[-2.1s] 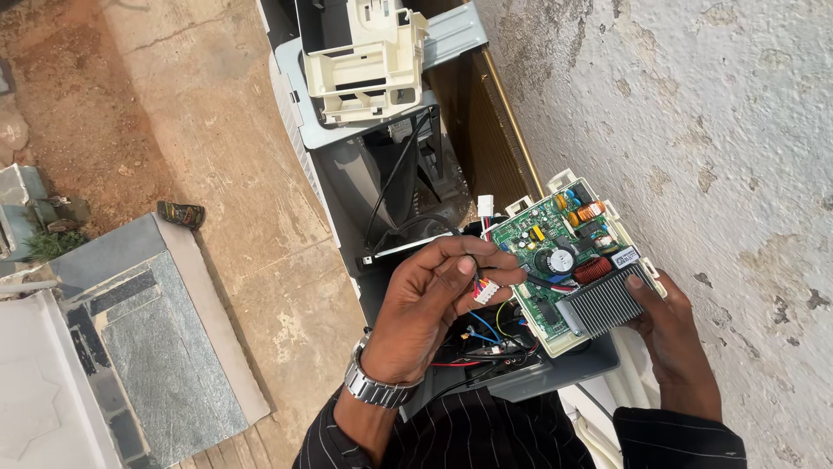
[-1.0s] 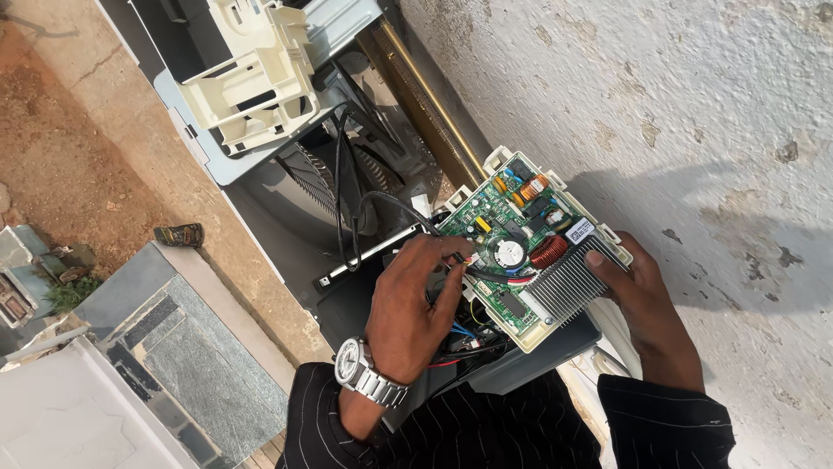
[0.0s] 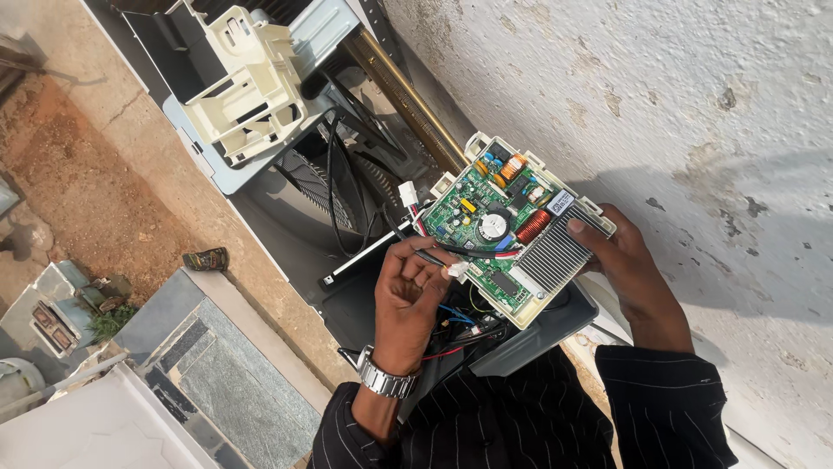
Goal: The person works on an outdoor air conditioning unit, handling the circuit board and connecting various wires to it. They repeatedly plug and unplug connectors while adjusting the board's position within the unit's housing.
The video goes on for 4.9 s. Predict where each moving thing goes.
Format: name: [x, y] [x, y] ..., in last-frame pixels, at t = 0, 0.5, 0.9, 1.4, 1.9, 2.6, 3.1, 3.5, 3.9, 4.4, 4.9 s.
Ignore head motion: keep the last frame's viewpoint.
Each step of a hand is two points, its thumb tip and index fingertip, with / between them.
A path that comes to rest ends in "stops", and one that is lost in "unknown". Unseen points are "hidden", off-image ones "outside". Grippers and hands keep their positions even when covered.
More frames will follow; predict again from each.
green circuit board with heatsink in white tray: [513, 229] [513, 234] [517, 226] [514, 224] [504, 222] [505, 214] [500, 222] [495, 229] [496, 223] [494, 224] [470, 236]
black cable with white multi-pin connector: [456, 270] [436, 273] [445, 243] [431, 245] [425, 261] [428, 251] [420, 266] [420, 265] [416, 249] [414, 245] [421, 271]
left hand: [451, 271]/[436, 239] [428, 276]/[414, 249] [432, 245]/[425, 215] [423, 250]/[409, 220] [418, 271]/[401, 243] [419, 250]/[394, 201] [413, 264]/[383, 199] [416, 271]/[398, 216] [413, 252]/[397, 206] [406, 247]/[395, 204] [416, 278]/[411, 265]
right hand: [574, 224]/[570, 217] [575, 228]/[569, 223] [581, 215]/[568, 214] [568, 237]/[574, 213] [560, 224]/[566, 205] [562, 208]/[566, 194] [557, 220]/[565, 202] [546, 230]/[567, 211] [548, 225]/[560, 207] [546, 221]/[562, 200] [482, 288]/[511, 213]

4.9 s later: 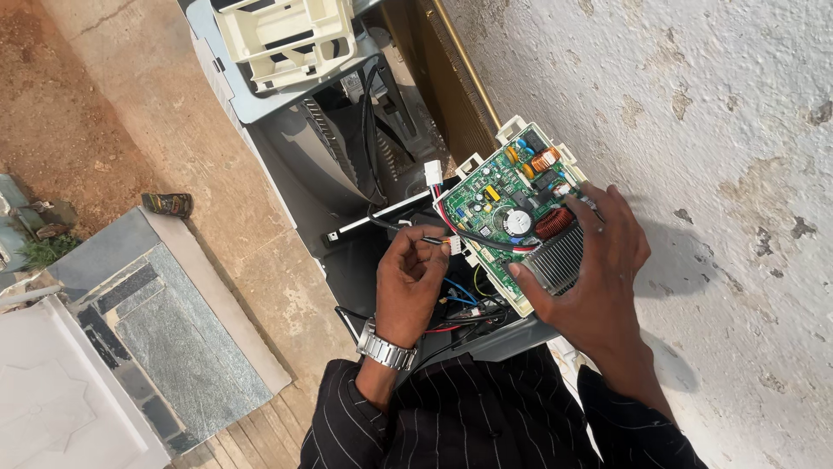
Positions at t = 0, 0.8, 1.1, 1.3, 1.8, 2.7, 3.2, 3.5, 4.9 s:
green circuit board with heatsink in white tray: [521, 215] [529, 215] [526, 210] [522, 206] [520, 203] [533, 205] [523, 201] [520, 199] [525, 194]
black cable with white multi-pin connector: [453, 244] [479, 261] [474, 270] [467, 266] [470, 250] [469, 252] [465, 246] [464, 245] [475, 229]
left hand: [447, 250]/[443, 236] [474, 275]/[472, 249] [465, 282]/[471, 269] [461, 272]/[464, 266] [468, 265]/[465, 247] [456, 262]/[459, 250] [454, 257]/[458, 243] [454, 257]/[460, 243] [476, 235]/[470, 229]
right hand: [518, 270]/[573, 199] [511, 250]/[544, 227] [508, 246]/[544, 225] [505, 242]/[540, 218] [502, 239]/[538, 215] [509, 249]/[543, 224] [505, 248]/[538, 223] [506, 245]/[538, 214] [506, 243]/[541, 214]

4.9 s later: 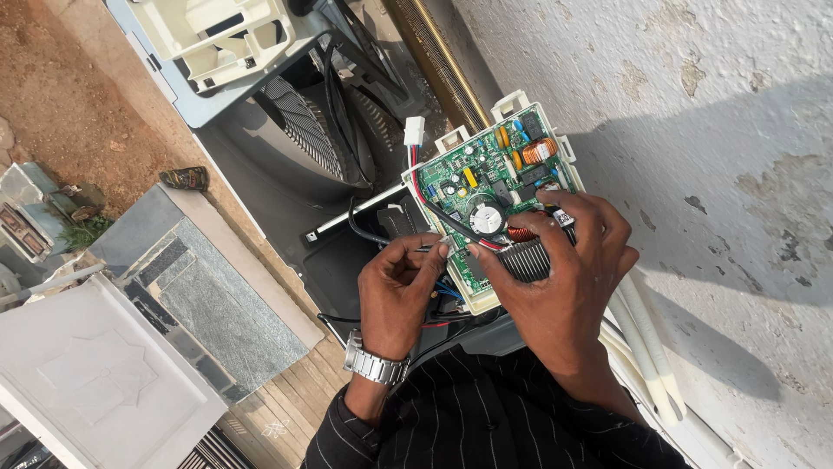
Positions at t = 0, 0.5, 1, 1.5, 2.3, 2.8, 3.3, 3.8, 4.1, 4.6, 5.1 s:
green circuit board with heatsink in white tray: [495, 206] [496, 200] [496, 193] [483, 182] [460, 227] [454, 223] [469, 217] [472, 212] [473, 212] [460, 213] [458, 211]
black cable with white multi-pin connector: [441, 248] [446, 246] [444, 239] [439, 226] [436, 258] stops
blue wire with orange connector: [446, 290] [446, 290] hidden hidden [405, 246] [338, 249] [341, 255] [326, 281] [350, 295] [376, 277] [401, 270]
left hand: [445, 251]/[440, 241] [451, 247]/[444, 247] [457, 235]/[398, 202] [439, 226]/[428, 202] [406, 321]/[400, 289] [375, 272]/[371, 240] [375, 292]/[377, 286] [302, 297]/[304, 279] [351, 279]/[353, 241] [337, 261]/[331, 231] [382, 242]/[373, 226]
right hand: [476, 262]/[511, 231] [475, 257]/[515, 226] [479, 244]/[514, 215] [466, 228]/[499, 208] [460, 263]/[499, 208] [464, 267]/[488, 214] [470, 266]/[500, 211] [473, 259]/[504, 205] [474, 261]/[503, 205] [440, 253]/[488, 202] [434, 240]/[479, 216]

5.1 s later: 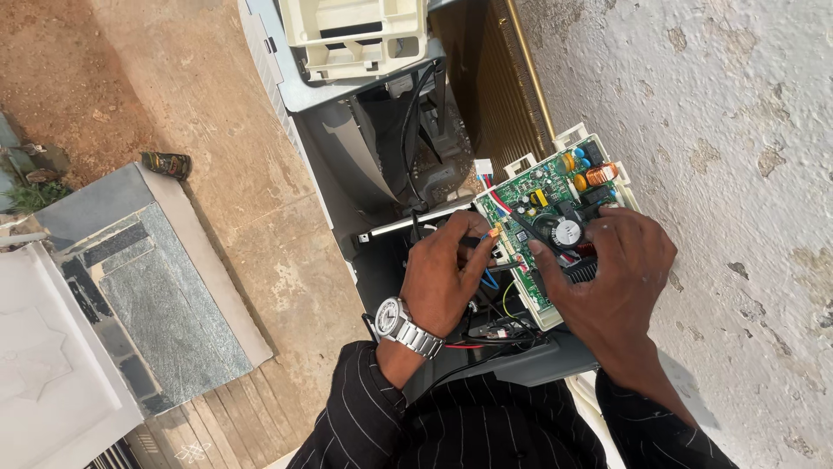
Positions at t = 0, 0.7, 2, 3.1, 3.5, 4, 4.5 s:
green circuit board with heatsink in white tray: [562, 227] [572, 240] [577, 254] [579, 260] [573, 255] [563, 248] [568, 243]
blue wire with orange connector: [488, 272] hidden [472, 232] [471, 238] [465, 234] [456, 228] [456, 228]
left hand: [492, 240]/[483, 226] [487, 236]/[494, 224] [491, 250]/[507, 237] [483, 262]/[518, 244] [487, 253]/[514, 234] [426, 318]/[416, 297] [460, 303]/[438, 292]
right hand: [535, 248]/[581, 234] [542, 253]/[588, 242] [538, 263]/[586, 261] [541, 265]/[586, 267] [536, 261]/[580, 259] [540, 262]/[584, 245] [569, 268]/[593, 241]

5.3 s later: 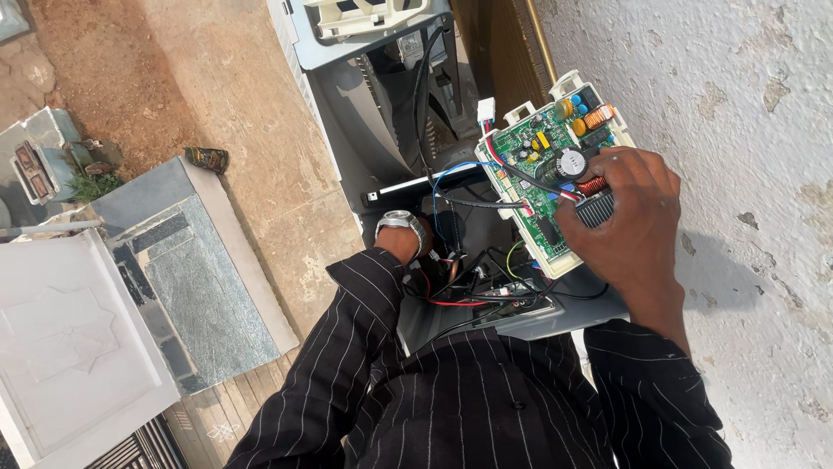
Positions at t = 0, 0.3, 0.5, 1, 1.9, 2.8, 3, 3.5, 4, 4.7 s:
red wire with small white connector: [445, 304] [445, 304] [445, 304] [445, 304] [477, 279] [463, 267] [465, 269] [500, 277] [485, 234] [488, 262]
black wire with white and teal connector: hidden hidden hidden hidden hidden [393, 212] [403, 216] [469, 268] [488, 240] [546, 248]
left hand: [425, 244]/[423, 237] [428, 266]/[423, 256] [449, 255]/[440, 250] [428, 258]/[431, 237] [467, 283]/[464, 280] [424, 250]/[431, 235] [430, 259]/[439, 249] [491, 276]/[492, 269] [497, 259]/[492, 220] [473, 238]/[473, 216]
right hand: [566, 202]/[586, 177] [568, 202]/[590, 169] [568, 202]/[591, 169] [570, 200]/[590, 172] [570, 196]/[590, 169] [566, 201]/[588, 173] [565, 214]/[590, 170] [620, 224]/[634, 204] [504, 267]/[508, 236] [529, 265]/[540, 228]

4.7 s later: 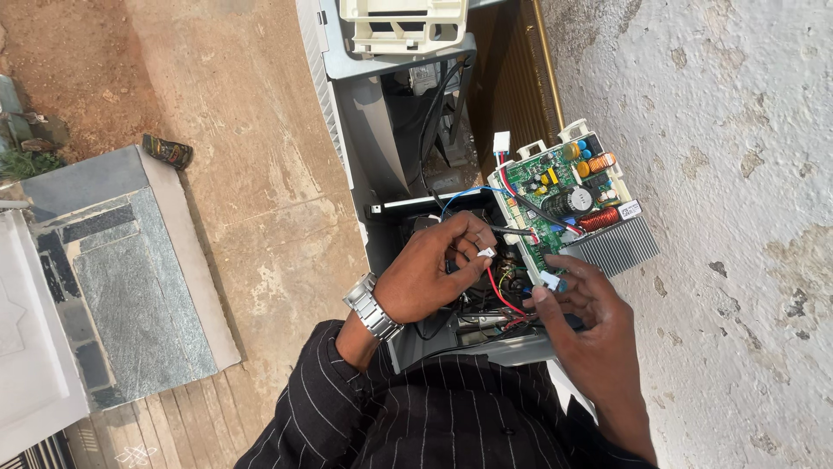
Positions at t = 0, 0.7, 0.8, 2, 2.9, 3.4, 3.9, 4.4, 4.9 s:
red wire with small white connector: [497, 289] [520, 286] [517, 295] [476, 311] [475, 308] [481, 320] stops
black wire with white and teal connector: [552, 281] [610, 313] [611, 319] [496, 285] [567, 350] [556, 343] [515, 315] [517, 324] [525, 325]
left hand: [488, 264]/[490, 244] [500, 267]/[508, 254] [493, 284]/[497, 267] [460, 290]/[455, 278] [486, 340]/[484, 324] [485, 288]/[482, 281] [463, 274]/[456, 270] [452, 243]/[452, 248] [472, 313]/[469, 288]
right hand: [536, 296]/[547, 262] [599, 326]/[601, 299] [601, 334]/[601, 306] [509, 335]/[498, 269] [579, 360]/[569, 340] [545, 347]/[540, 316] [509, 327]/[509, 301] [501, 335]/[515, 325] [510, 330]/[522, 316]

